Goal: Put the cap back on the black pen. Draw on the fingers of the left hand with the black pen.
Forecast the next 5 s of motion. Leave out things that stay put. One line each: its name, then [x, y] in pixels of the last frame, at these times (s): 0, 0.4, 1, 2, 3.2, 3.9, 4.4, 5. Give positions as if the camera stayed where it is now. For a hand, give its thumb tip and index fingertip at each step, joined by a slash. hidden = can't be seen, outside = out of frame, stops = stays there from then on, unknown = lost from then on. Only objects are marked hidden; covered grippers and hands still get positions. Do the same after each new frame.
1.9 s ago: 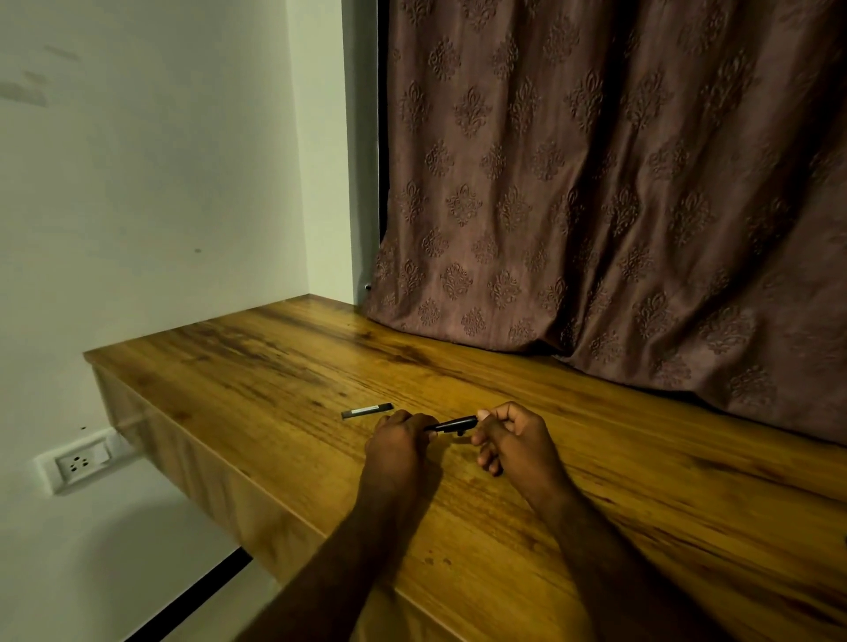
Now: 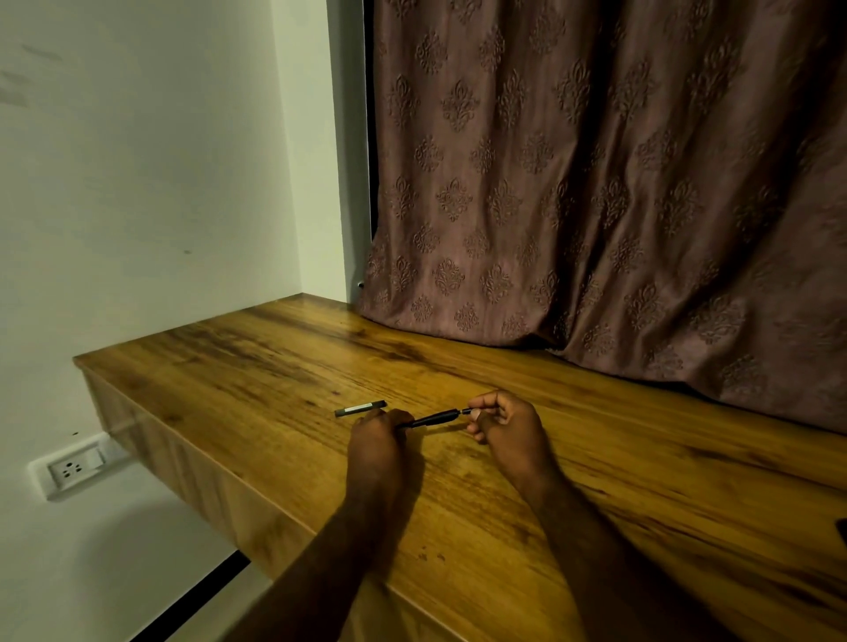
black pen: [418, 422] [422, 424] [422, 422] [472, 406] [512, 414] stops
right hand: [478, 412]/[468, 406] [473, 416]/[469, 407] [471, 400]/[470, 415] [494, 382]/[486, 379] [544, 358]/[521, 398] [539, 355]/[515, 396] [531, 353]/[515, 399] [531, 353]/[518, 398]

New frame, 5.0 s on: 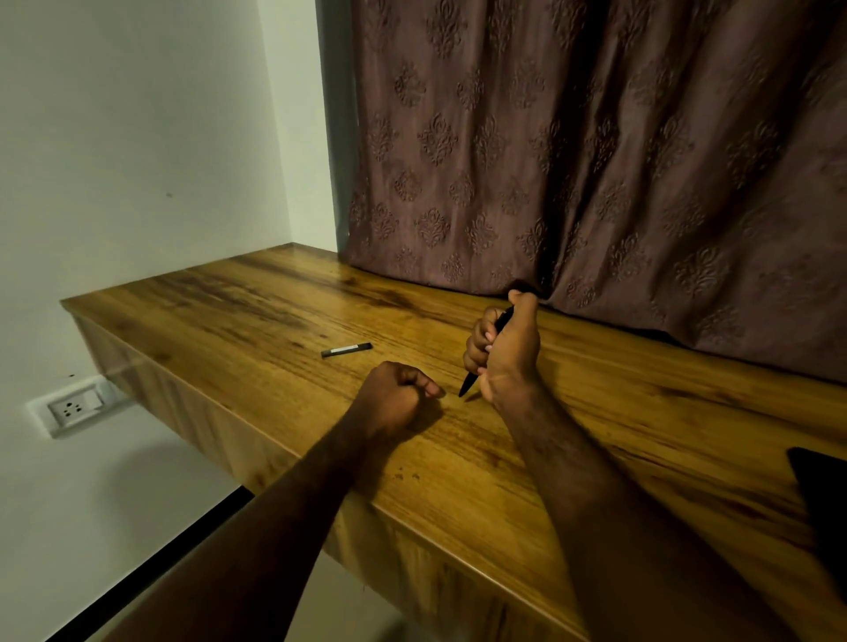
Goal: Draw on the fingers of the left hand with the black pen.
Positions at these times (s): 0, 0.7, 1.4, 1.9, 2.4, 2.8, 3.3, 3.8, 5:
left hand: [424, 400]/[440, 398] [424, 400]/[440, 398] [425, 404]/[445, 399] [426, 403]/[447, 399] [440, 408]/[454, 398] [435, 412]/[450, 402] [428, 405]/[443, 402] [428, 401]/[441, 398] [427, 410]/[439, 399]

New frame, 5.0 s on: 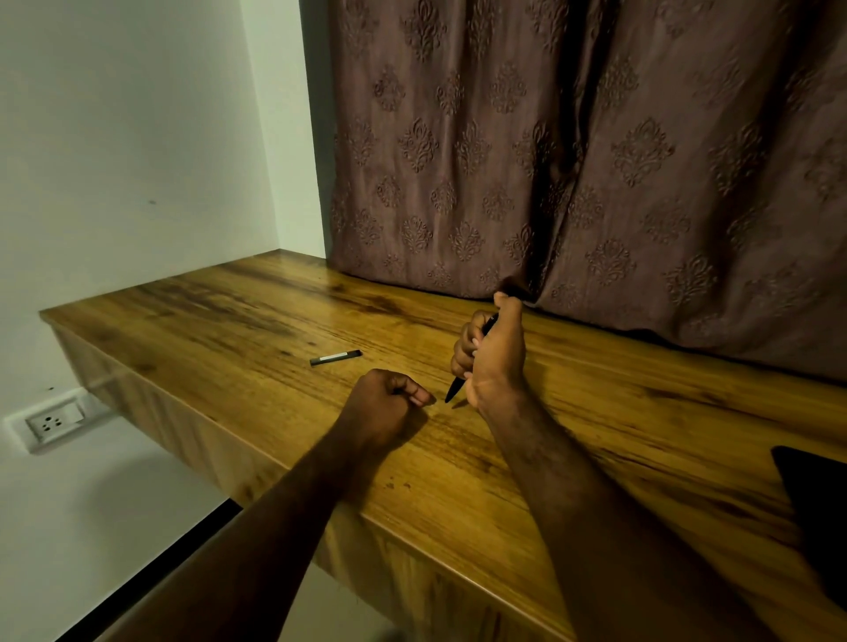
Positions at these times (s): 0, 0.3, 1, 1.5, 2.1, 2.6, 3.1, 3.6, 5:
black pen: [472, 357] [473, 356] [471, 359] [472, 358] [467, 347] [452, 349] [466, 346] [461, 342] [448, 338]
left hand: [417, 417]/[429, 405] [416, 416]/[428, 406] [416, 414]/[430, 406] [417, 416]/[430, 408] [412, 406]/[424, 397] [427, 382]/[428, 403] [414, 367]/[429, 396] [394, 338]/[427, 390] [374, 335]/[421, 385]
right hand: [496, 295]/[481, 340] [502, 294]/[483, 340] [495, 295]/[480, 342] [501, 293]/[480, 340] [471, 316]/[495, 291] [441, 333]/[480, 291] [461, 329]/[498, 293] [452, 330]/[496, 289] [438, 323]/[470, 273]

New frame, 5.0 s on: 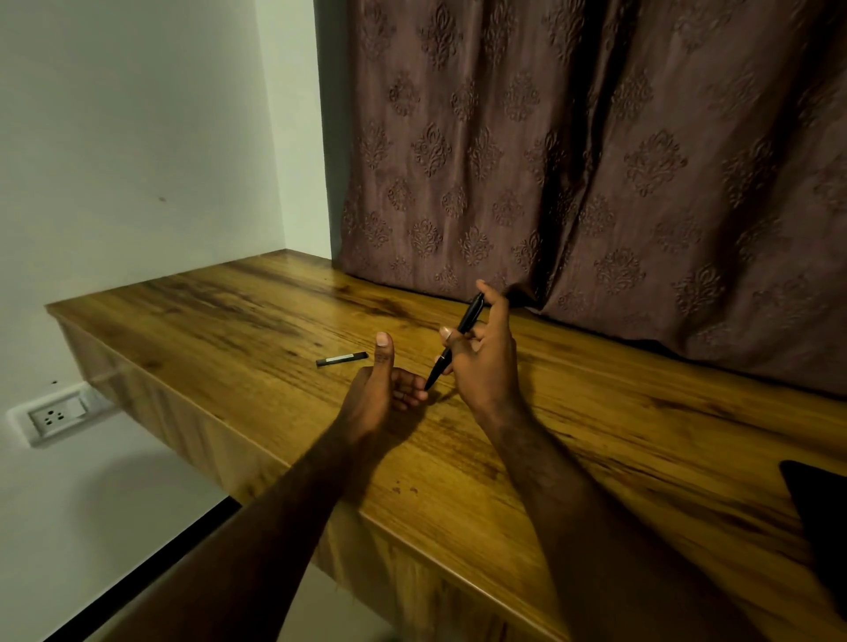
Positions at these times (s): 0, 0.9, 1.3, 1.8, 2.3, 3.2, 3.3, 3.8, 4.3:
black pen: [455, 342] [459, 338] [454, 339] [453, 340] [455, 340] [463, 342] [462, 342] [461, 341] [488, 330]
right hand: [446, 326]/[479, 278] [452, 326]/[488, 277] [446, 324]/[476, 275] [444, 327]/[476, 277] [448, 325]/[476, 280] [461, 323]/[490, 282] [459, 324]/[490, 282] [458, 323]/[490, 284] [486, 314]/[534, 287]

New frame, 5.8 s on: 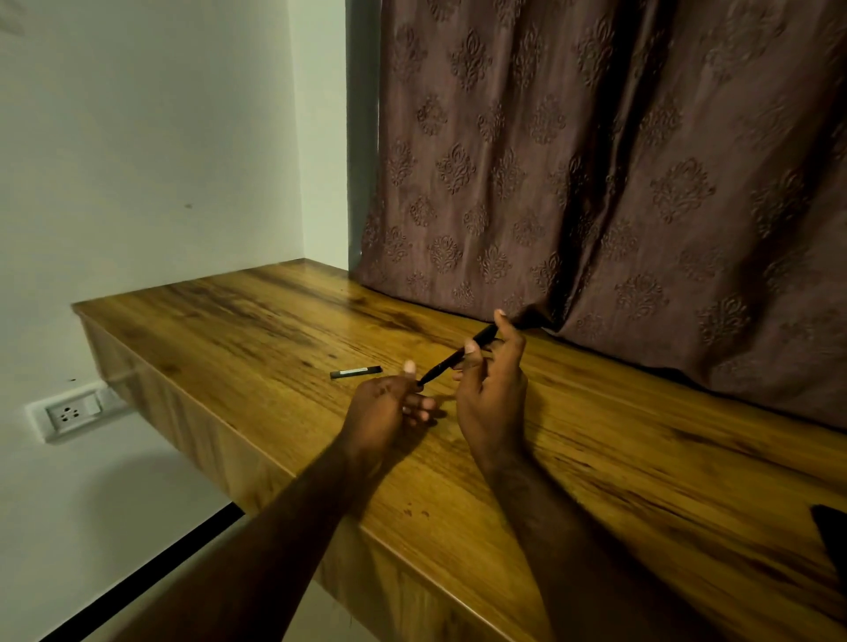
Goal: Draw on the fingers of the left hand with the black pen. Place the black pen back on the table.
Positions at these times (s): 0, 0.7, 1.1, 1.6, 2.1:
black pen: [457, 356] [388, 389] [375, 391] [368, 387] [365, 384]
left hand: [411, 361]/[428, 392] [346, 391]/[339, 392] [320, 390]/[316, 397] [319, 385]/[319, 390] [320, 384]/[315, 387]
right hand: [470, 344]/[497, 310] [428, 393]/[430, 390] [406, 394]/[407, 385] [389, 386]/[387, 383] [392, 379]/[388, 376]

